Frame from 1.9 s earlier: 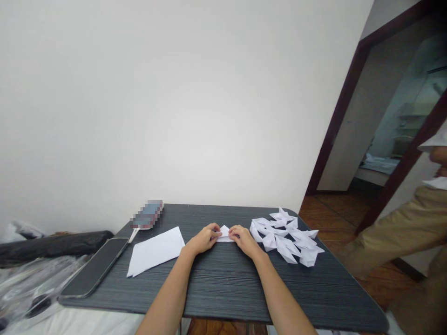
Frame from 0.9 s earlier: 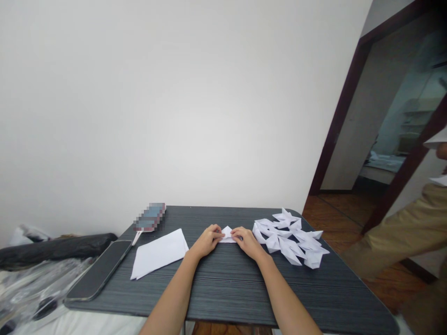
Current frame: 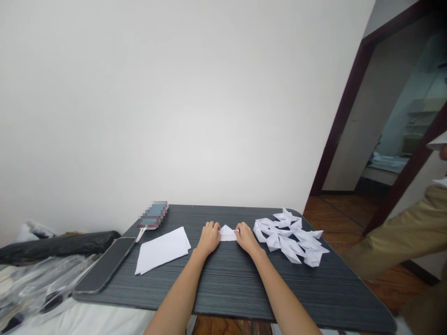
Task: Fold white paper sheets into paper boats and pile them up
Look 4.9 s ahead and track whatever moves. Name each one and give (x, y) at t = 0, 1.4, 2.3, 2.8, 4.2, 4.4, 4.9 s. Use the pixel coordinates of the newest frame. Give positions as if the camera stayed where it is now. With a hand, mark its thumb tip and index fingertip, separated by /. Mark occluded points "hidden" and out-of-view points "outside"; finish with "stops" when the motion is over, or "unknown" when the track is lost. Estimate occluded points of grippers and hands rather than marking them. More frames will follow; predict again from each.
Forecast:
right hand: (238, 231)/(236, 232) (236, 232)/(235, 234) (231, 239)/(231, 232) (234, 231)/(229, 229) (238, 233)/(232, 232) (241, 233)/(234, 232) (233, 230)/(233, 228)

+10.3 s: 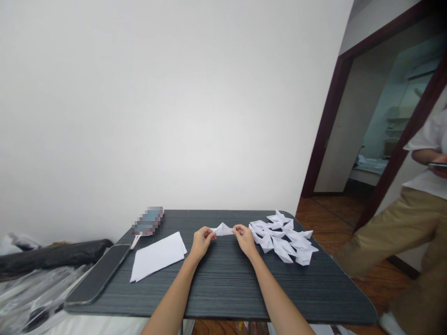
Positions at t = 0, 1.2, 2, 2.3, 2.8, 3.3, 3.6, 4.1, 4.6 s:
left hand: (215, 232)/(215, 236) (213, 238)/(215, 242) (217, 246)/(219, 244) (215, 245)/(216, 245) (224, 233)/(224, 236) (226, 229)/(228, 231) stops
right hand: (233, 229)/(233, 230) (235, 236)/(230, 240) (231, 246)/(229, 242) (236, 248)/(232, 245) (236, 238)/(235, 228) (228, 227)/(226, 231) (228, 228)/(225, 231) (230, 231)/(229, 235) (228, 228)/(227, 235)

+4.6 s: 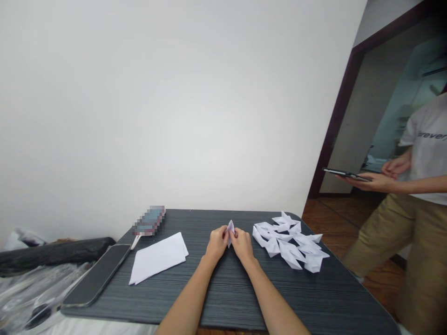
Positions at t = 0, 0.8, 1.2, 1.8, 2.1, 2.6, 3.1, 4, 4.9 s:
left hand: (228, 231)/(232, 230) (222, 226)/(226, 223) (228, 230)/(225, 224) (225, 226)/(226, 226) (223, 225)/(225, 226) (234, 235)/(233, 227) (229, 230)/(225, 217) (226, 229)/(231, 227) (224, 228)/(227, 228)
right hand: (232, 230)/(231, 237) (233, 229)/(228, 221) (232, 231)/(229, 220) (230, 232)/(228, 230) (230, 230)/(229, 231) (234, 228)/(233, 229) (237, 226)/(237, 235) (234, 230)/(231, 226) (236, 228)/(236, 230)

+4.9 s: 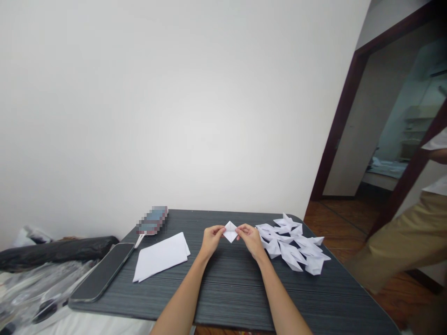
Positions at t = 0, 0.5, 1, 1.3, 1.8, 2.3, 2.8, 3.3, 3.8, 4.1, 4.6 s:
left hand: (226, 229)/(228, 228) (228, 230)/(227, 223) (228, 233)/(226, 222) (223, 232)/(227, 225) (228, 237)/(231, 242) (226, 230)/(230, 229) (226, 234)/(228, 234) (231, 239)/(232, 239) (229, 235)/(232, 231) (230, 235)/(234, 232) (231, 234)/(235, 238)

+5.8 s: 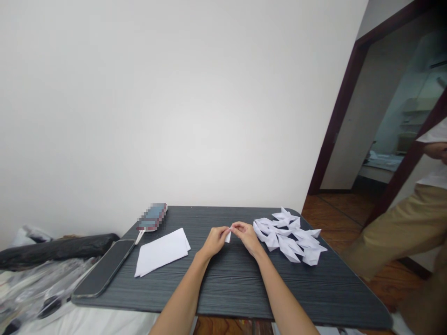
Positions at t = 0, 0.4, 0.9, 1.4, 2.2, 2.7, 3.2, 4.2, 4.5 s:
left hand: (231, 230)/(233, 235) (231, 232)/(232, 239) (233, 233)/(236, 239) (231, 228)/(235, 237) (231, 230)/(236, 226) (226, 224)/(226, 224) (232, 231)/(232, 232) (229, 229)/(231, 238) (230, 231)/(231, 237)
right hand: (232, 228)/(232, 228) (234, 225)/(233, 226) (235, 224)/(234, 232) (235, 223)/(233, 230) (230, 228)/(226, 222) (233, 229)/(226, 225) (232, 228)/(231, 227) (230, 231)/(229, 234) (230, 228)/(228, 229)

